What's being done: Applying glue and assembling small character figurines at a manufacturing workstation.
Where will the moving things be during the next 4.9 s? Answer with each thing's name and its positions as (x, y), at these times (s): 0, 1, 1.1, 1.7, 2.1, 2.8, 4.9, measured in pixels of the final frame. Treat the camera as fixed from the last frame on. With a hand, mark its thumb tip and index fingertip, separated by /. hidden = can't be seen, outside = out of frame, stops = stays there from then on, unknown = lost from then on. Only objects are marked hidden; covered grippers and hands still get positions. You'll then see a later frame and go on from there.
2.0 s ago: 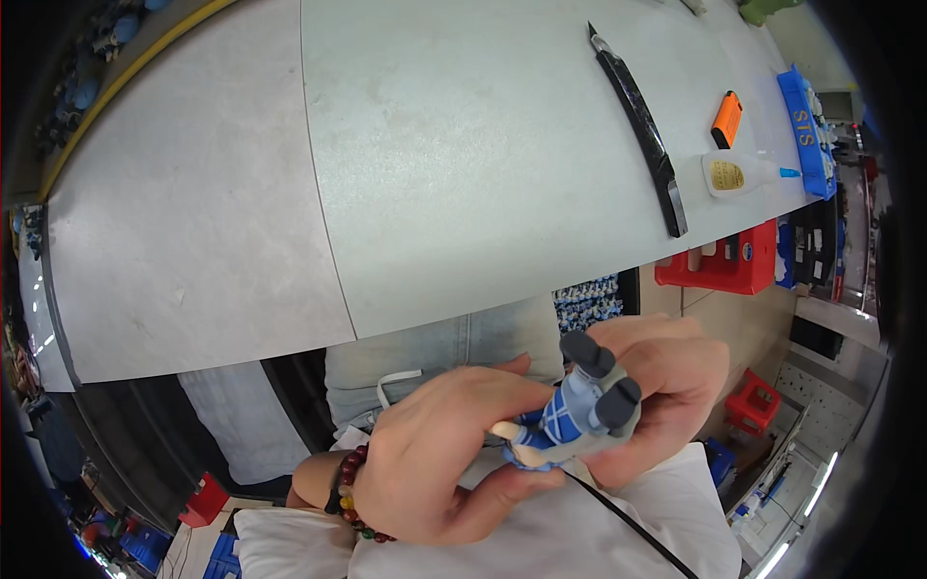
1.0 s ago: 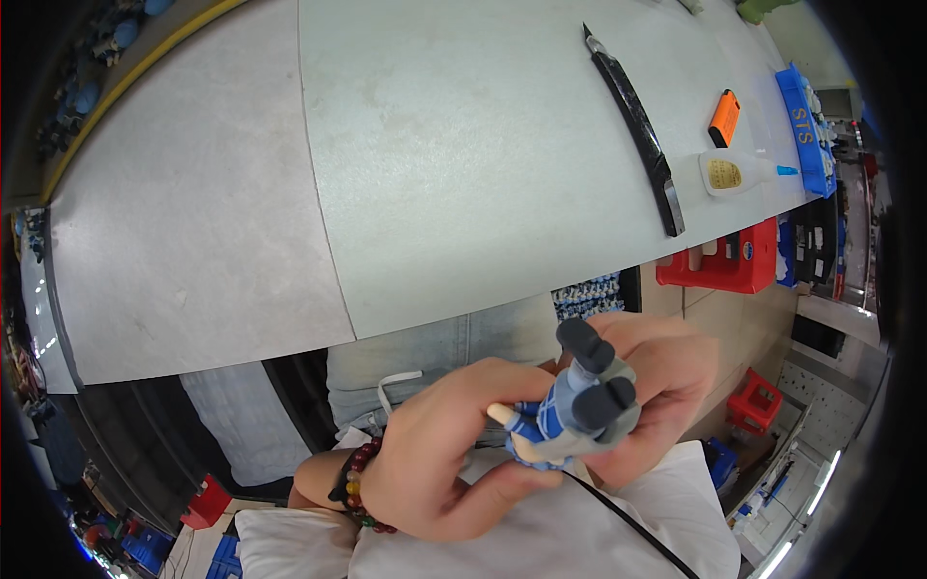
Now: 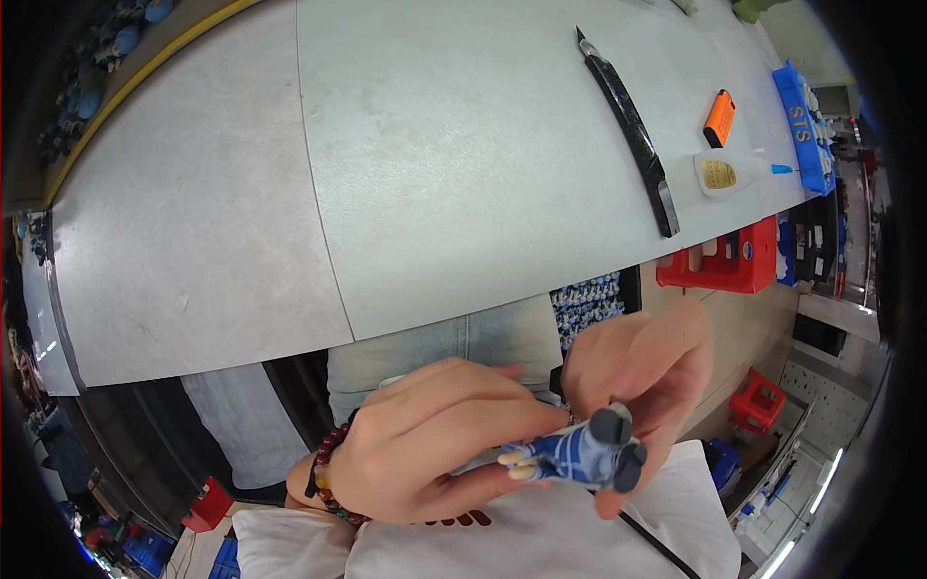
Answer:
blue-haired character figurine: (571, 453) (570, 463) (543, 424) (410, 462) hidden hidden hidden
glue bottle with blue nozzle: (733, 172) (733, 172) (733, 172) (733, 172) (733, 172) (711, 169) hidden
left hand: (530, 473)/(535, 413) (496, 544)/(520, 362) (505, 532)/(505, 320) (384, 478)/(395, 412) (184, 348)/(173, 343) (146, 321)/(147, 308) (354, 128)/(378, 136)
right hand: (575, 484)/(584, 418) (522, 508)/(614, 477) (499, 466)/(560, 483) (768, 209)/(786, 195) (738, 157)/(735, 147) (744, 160)/(742, 146) (464, 216)/(467, 218)

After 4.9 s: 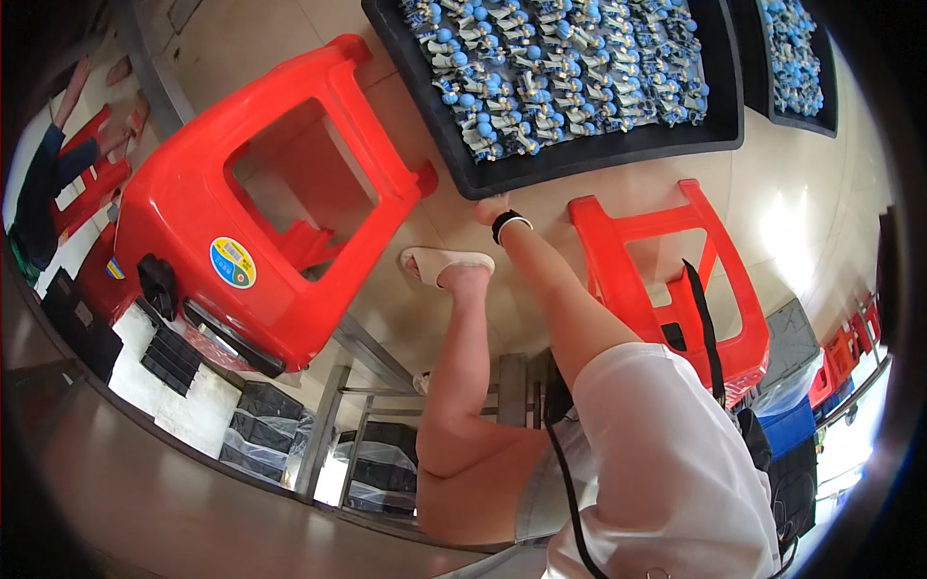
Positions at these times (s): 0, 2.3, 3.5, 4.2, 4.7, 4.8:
left hand: (396, 327)/(398, 309) outside outside outside outside outside
right hand: (470, 203)/(471, 184) outside outside outside outside outside

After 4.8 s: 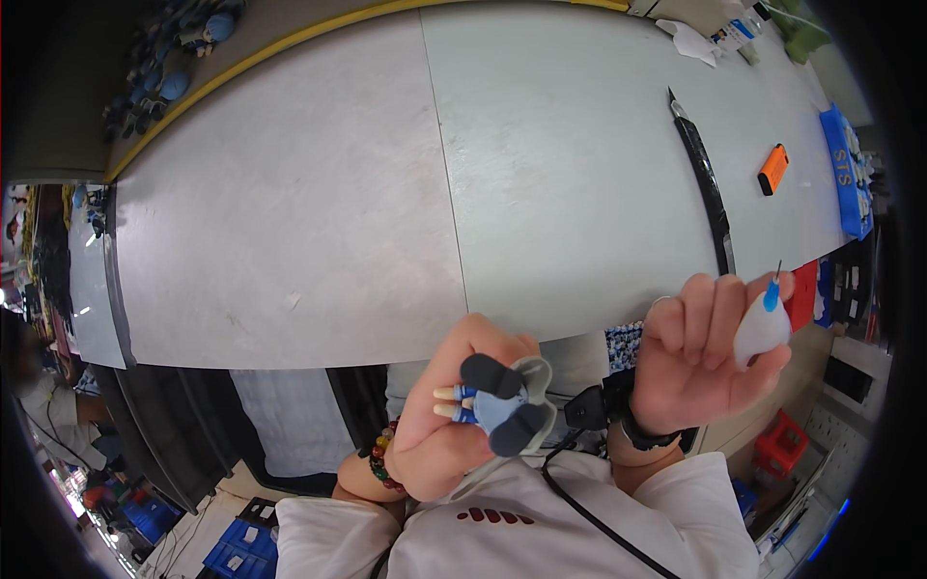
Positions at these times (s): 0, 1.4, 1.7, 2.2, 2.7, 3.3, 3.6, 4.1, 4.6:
blue-haired character figurine: (497, 407) (476, 413) (469, 443) (475, 442) (465, 396) (472, 405) (484, 433) (515, 416) (499, 428)
glue bottle with blue nozzle: (762, 329) (750, 423) (685, 491) (644, 508) (767, 446) (765, 421) stops
left hand: (499, 434)/(518, 377) (521, 444)/(562, 416) (503, 446)/(532, 422) (518, 459)/(542, 415) (488, 450)/(510, 407) (482, 471)/(508, 427) (513, 513)/(548, 422) (531, 511)/(574, 412) (556, 491)/(548, 439)
right hand: (789, 359)/(769, 262) (798, 456)/(741, 416) (677, 556)/(666, 471) (596, 569)/(600, 475) (790, 479)/(773, 438) (801, 450)/(761, 413) (800, 440)/(758, 410) (796, 444)/(755, 407) (794, 449)/(752, 415)

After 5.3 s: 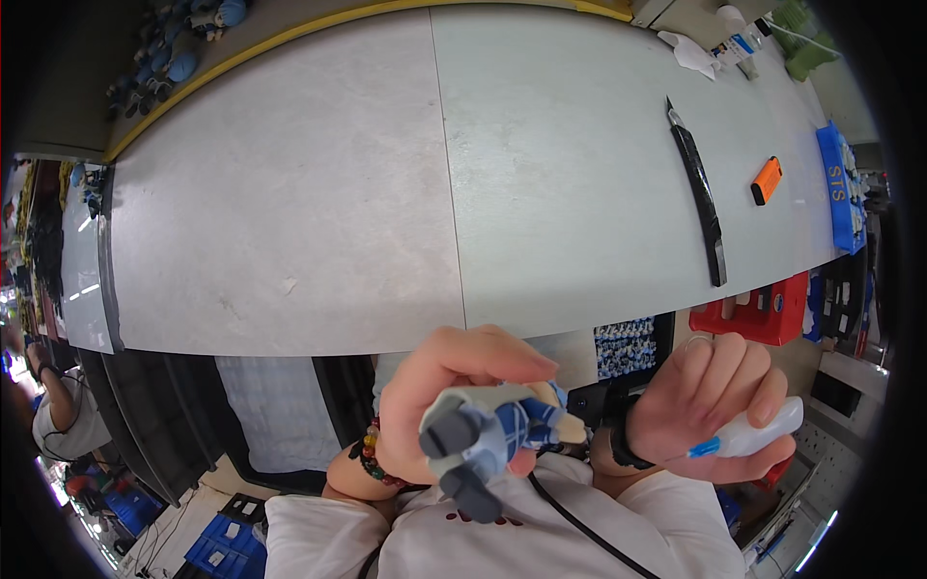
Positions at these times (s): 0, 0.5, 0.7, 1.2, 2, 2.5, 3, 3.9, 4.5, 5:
blue-haired character figurine: (504, 430) (523, 445) (520, 442) (448, 395) (523, 405) (523, 398) (558, 380) (590, 414) (592, 404) (465, 298)
glue bottle with blue nozzle: (755, 428) (698, 455) (698, 454) (740, 419) (686, 475) (670, 494) (795, 248) (775, 233) stops
left hand: (535, 475)/(507, 364) (548, 435)/(537, 367) (546, 443)/(531, 362) (503, 431)/(491, 323) (498, 504)/(517, 387) (537, 485)/(502, 382) (529, 463)/(523, 356) (546, 497)/(573, 399) (549, 486)/(578, 397) (473, 368)/(499, 280)
right hand: (790, 455)/(749, 426) (725, 508)/(681, 438) (730, 503)/(681, 437) (783, 449)/(733, 409) (682, 543)/(671, 447) (637, 543)/(647, 442) (791, 242)/(813, 223) (566, 465)/(605, 482) (600, 452)/(618, 456) (683, 84)/(680, 76)

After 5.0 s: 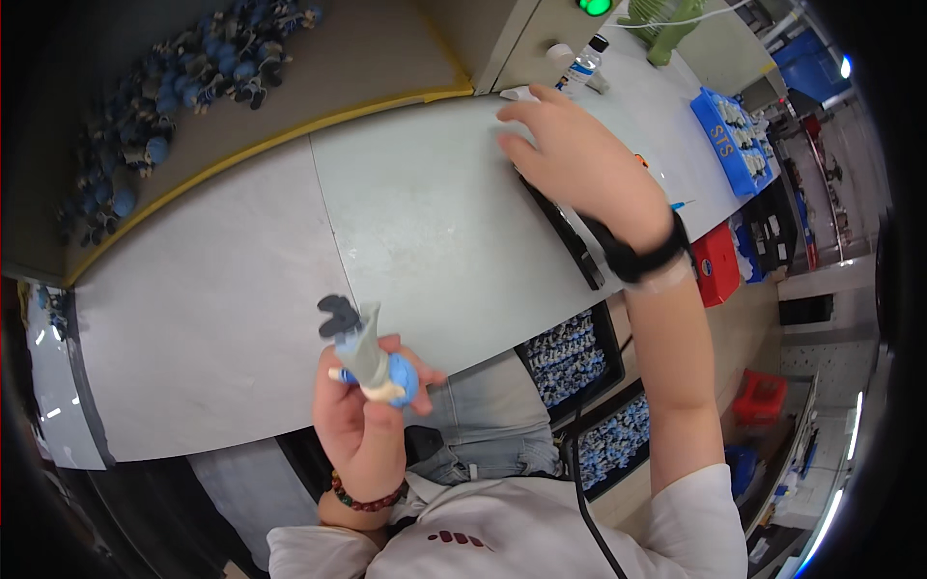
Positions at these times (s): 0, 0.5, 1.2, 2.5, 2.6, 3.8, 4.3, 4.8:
blue-haired character figurine: (368, 360) (404, 418) (506, 417) (530, 426) (528, 423) (533, 419) (554, 424) (551, 420)
white tissue: (517, 96) (471, 360) (537, 440) (550, 460) (550, 457) (487, 382) (500, 393) (502, 387)
left hand: (382, 405)/(394, 343) (402, 482)/(401, 410) (500, 498)/(477, 427) (532, 498)/(507, 435) (533, 494)/(509, 433) (518, 492)/(505, 421) (543, 499)/(528, 428) (538, 487)/(527, 415)
right hand: (520, 134)/(520, 125) (500, 370)/(488, 374) (535, 446)/(565, 425) (548, 456)/(596, 450) (546, 453)/(593, 447) (553, 442)/(575, 437) (569, 445)/(588, 441) (563, 440)/(585, 439)

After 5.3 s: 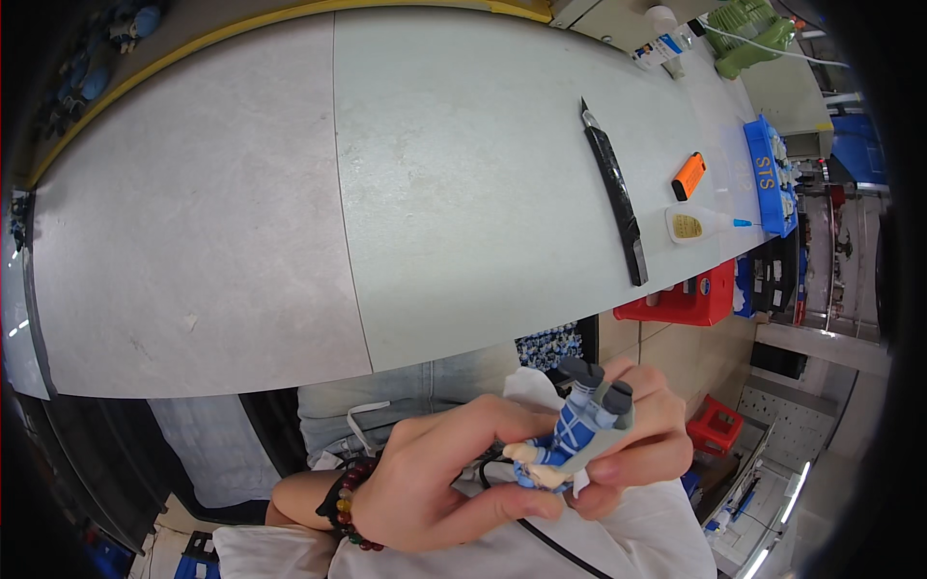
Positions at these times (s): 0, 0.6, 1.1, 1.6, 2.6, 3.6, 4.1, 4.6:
blue-haired character figurine: (572, 434) (563, 431) (569, 437) (569, 431) (563, 447) stops
left hand: (548, 505)/(550, 435) (557, 514)/(515, 441) (569, 516)/(526, 438) (545, 513)/(548, 427) (529, 534)/(534, 441) (527, 538)/(528, 447) stops
right hand: (559, 480)/(599, 471) (541, 475)/(583, 465) (546, 478)/(603, 459) (585, 458)/(643, 429) (559, 497)/(617, 490) (562, 501)/(607, 501) (556, 495)/(605, 499) (560, 493)/(603, 498)

